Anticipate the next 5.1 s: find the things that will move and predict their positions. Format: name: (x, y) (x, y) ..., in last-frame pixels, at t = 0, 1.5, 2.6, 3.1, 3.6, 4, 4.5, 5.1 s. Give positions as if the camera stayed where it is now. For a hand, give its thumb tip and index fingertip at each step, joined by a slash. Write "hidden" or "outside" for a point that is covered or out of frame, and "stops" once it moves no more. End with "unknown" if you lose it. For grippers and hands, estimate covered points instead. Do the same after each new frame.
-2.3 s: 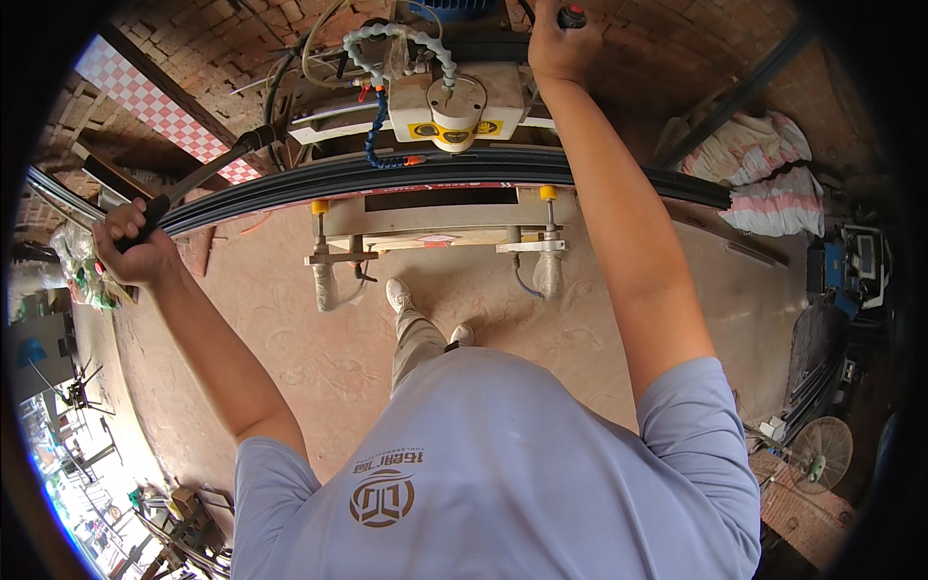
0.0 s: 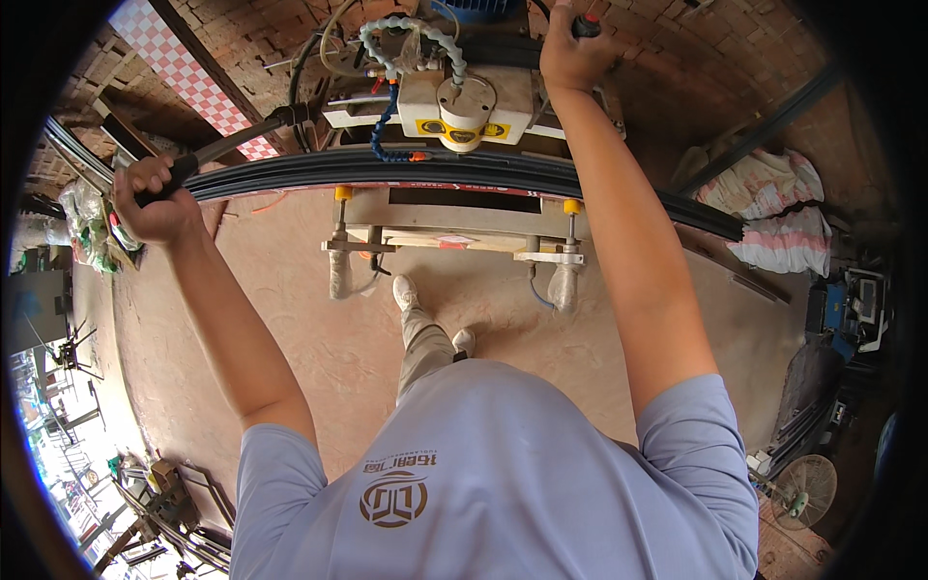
white router head with blue motor and red-button handle: (464, 107) (445, 106) (435, 105) (429, 104) (422, 103) (427, 103) (490, 105) (522, 110)
right hand: (565, 2)/(561, 20) outside/(546, 5) outside/(530, 7) outside/(526, 5) outside/(512, 19) outside/(517, 16) (590, 11)/(596, 26) (627, 26)/(628, 45)

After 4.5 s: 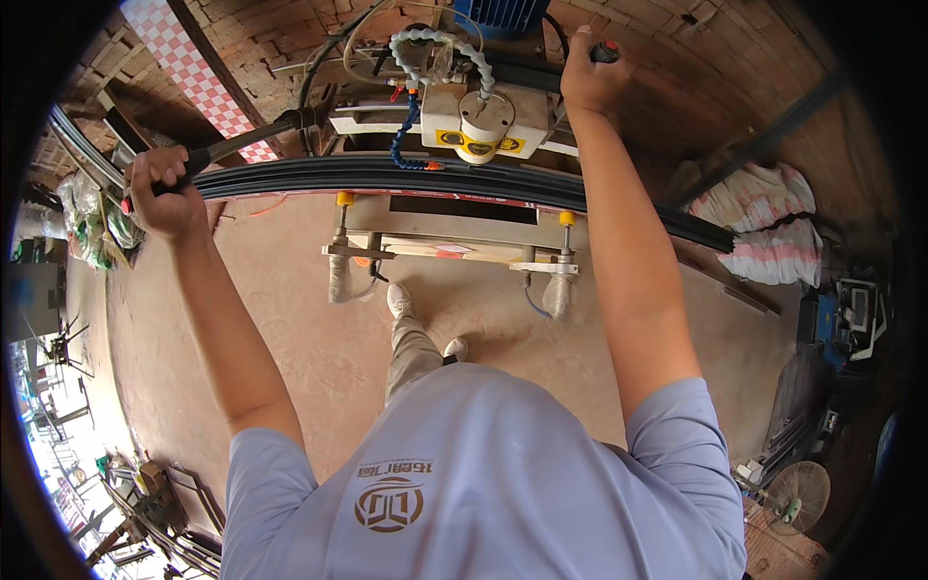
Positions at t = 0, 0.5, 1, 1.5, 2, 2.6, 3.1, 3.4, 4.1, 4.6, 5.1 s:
white router head with blue motor and red-button handle: (484, 119) (514, 124) (523, 126) (527, 128) (508, 124) (433, 114) (414, 114) stops
left hand: (139, 163)/(157, 179) (139, 165)/(157, 184) (139, 163)/(154, 181) (136, 167)/(150, 182) (138, 164)/(155, 180) (140, 165)/(157, 180) (143, 157)/(159, 174) (149, 155)/(162, 169) stops
right hand: (581, 31)/(586, 45) (616, 44)/(616, 62) (626, 49)/(625, 68) (630, 51)/(628, 70) (610, 42)/(611, 62) (526, 20)/(524, 38) (500, 17)/(500, 38) (499, 21)/(497, 41) stops

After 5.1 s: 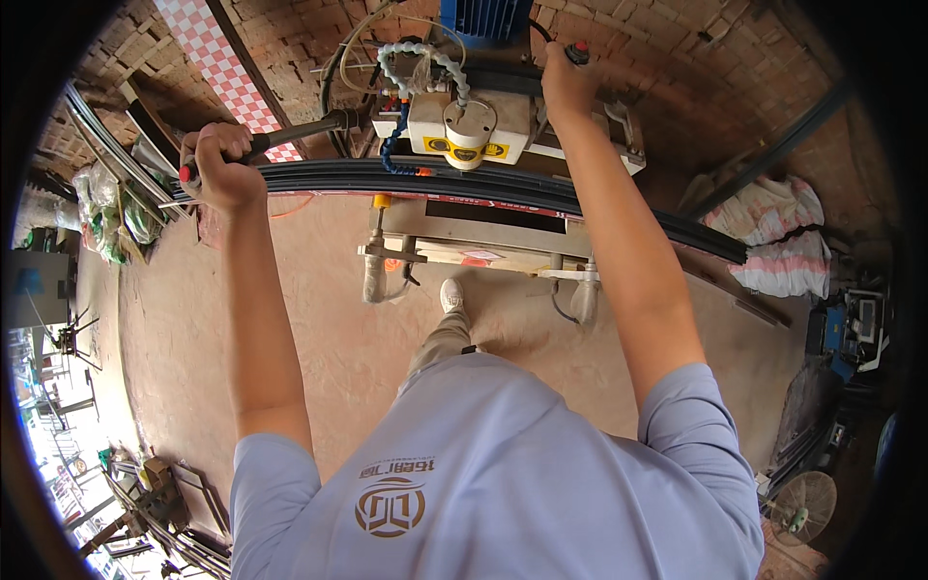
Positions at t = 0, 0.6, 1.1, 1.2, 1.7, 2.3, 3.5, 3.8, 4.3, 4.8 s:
white router head with blue motor and red-button handle: (470, 126) (472, 125) (475, 126) (476, 126) (478, 126) (482, 127) (492, 129) (496, 129) (501, 130) (505, 130)
right hand: (552, 47)/(548, 60) (553, 49)/(552, 64) (554, 52)/(553, 64) (554, 53)/(554, 66) (557, 55)/(560, 71) (562, 54)/(564, 70) (572, 55)/(570, 68) (577, 57)/(575, 71) (579, 60)/(586, 79) (585, 62)/(590, 82)

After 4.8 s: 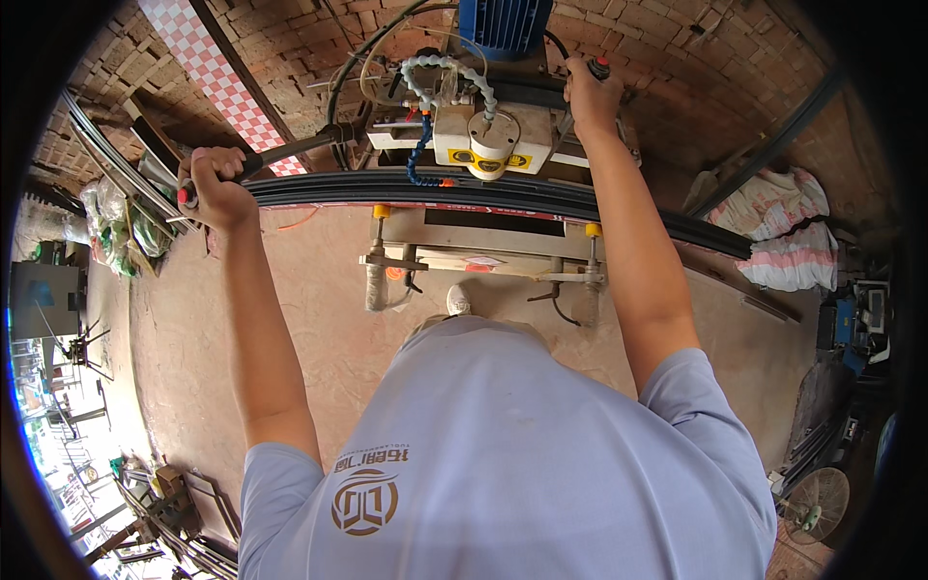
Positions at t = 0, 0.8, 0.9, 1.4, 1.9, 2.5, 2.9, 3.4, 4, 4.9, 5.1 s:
white router head with blue motor and red-button handle: (493, 136) (499, 138) (500, 139) (505, 138) (509, 139) (515, 140) (518, 140) (521, 141) (525, 142) (534, 143) (536, 143)
right hand: (568, 63)/(575, 82) (576, 65)/(583, 85) (577, 65)/(584, 85) (582, 65)/(588, 84) (586, 67)/(592, 85) (594, 68)/(600, 90) (597, 70)/(602, 86) (599, 72)/(603, 87) (604, 72)/(609, 86) (613, 76)/(619, 88) (615, 77)/(621, 89)

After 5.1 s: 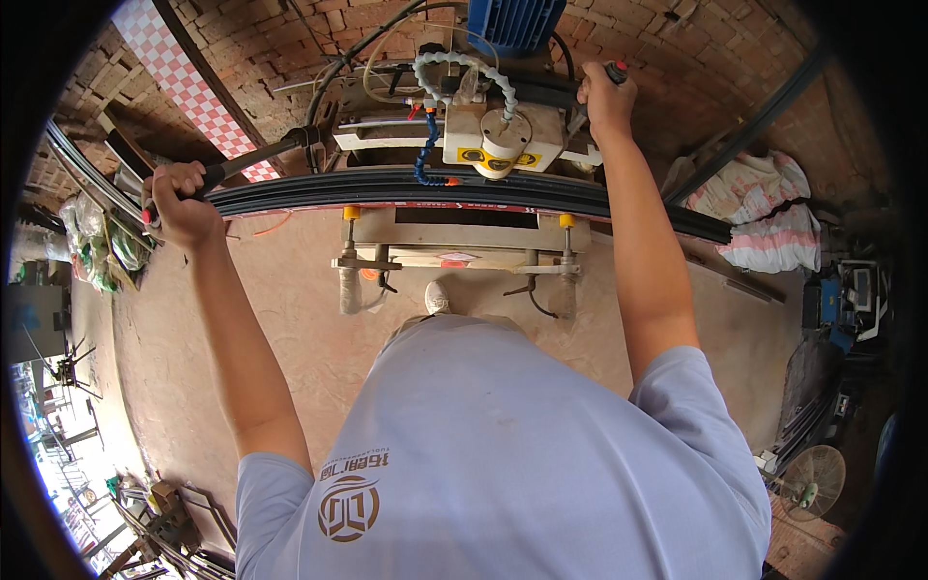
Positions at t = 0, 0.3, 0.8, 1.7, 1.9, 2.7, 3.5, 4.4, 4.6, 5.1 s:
white router head with blue motor and red-button handle: (505, 136) (507, 136) (509, 136) (515, 138) (518, 138) (522, 138) (526, 139) stops
left hand: (163, 172)/(176, 188) (160, 173)/(176, 185) (160, 172)/(176, 187) (160, 171)/(174, 188) (161, 171)/(174, 188) (157, 174)/(174, 188) (158, 175)/(171, 190) (150, 197)/(164, 216) (142, 210)/(164, 216) (120, 219)/(158, 182)
right hand: (586, 65)/(592, 77) (587, 66)/(594, 78) (590, 66)/(595, 80) (598, 68)/(605, 82) (599, 70)/(606, 80) (603, 72)/(610, 87) (608, 72)/(616, 90) (613, 78)/(623, 96) stops

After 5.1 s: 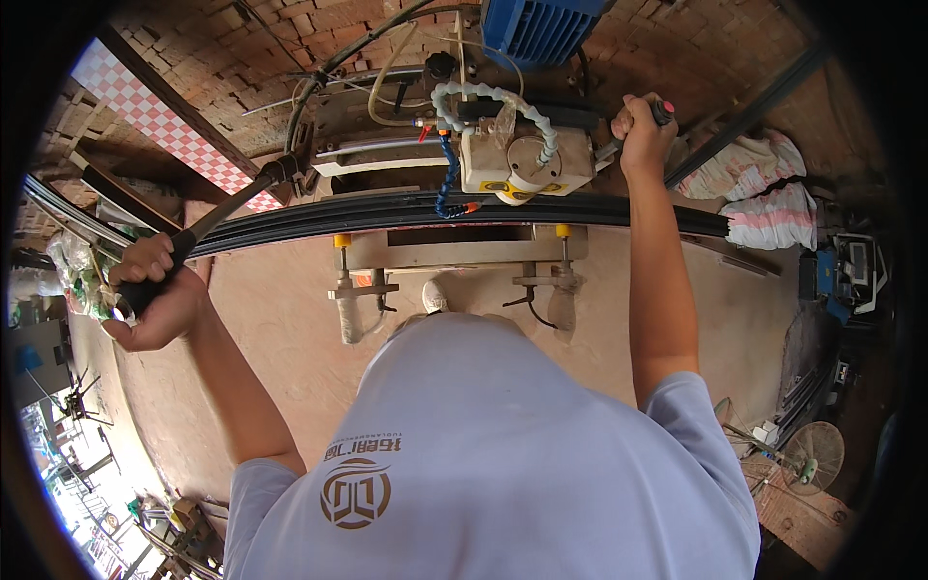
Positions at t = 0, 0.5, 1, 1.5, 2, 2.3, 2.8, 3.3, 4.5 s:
white router head with blue motor and red-button handle: (529, 161) (472, 161) (440, 163) (425, 161) (417, 162) (417, 161) (416, 162) (419, 158) (525, 158)
left hand: (108, 326)/(136, 276) (103, 339)/(143, 278) (107, 351)/(144, 279) (109, 347)/(147, 278) (107, 345)/(146, 279) (105, 347)/(144, 281) (101, 346)/(140, 280) (95, 346)/(135, 289) (90, 342)/(128, 283)
right hand: (628, 96)/(638, 117) (570, 79)/(578, 96) (531, 74)/(540, 95) (513, 74)/(520, 93) (499, 76)/(512, 94) (497, 75)/(508, 93) (492, 74)/(503, 93) (494, 70)/(505, 88) (619, 86)/(622, 102)

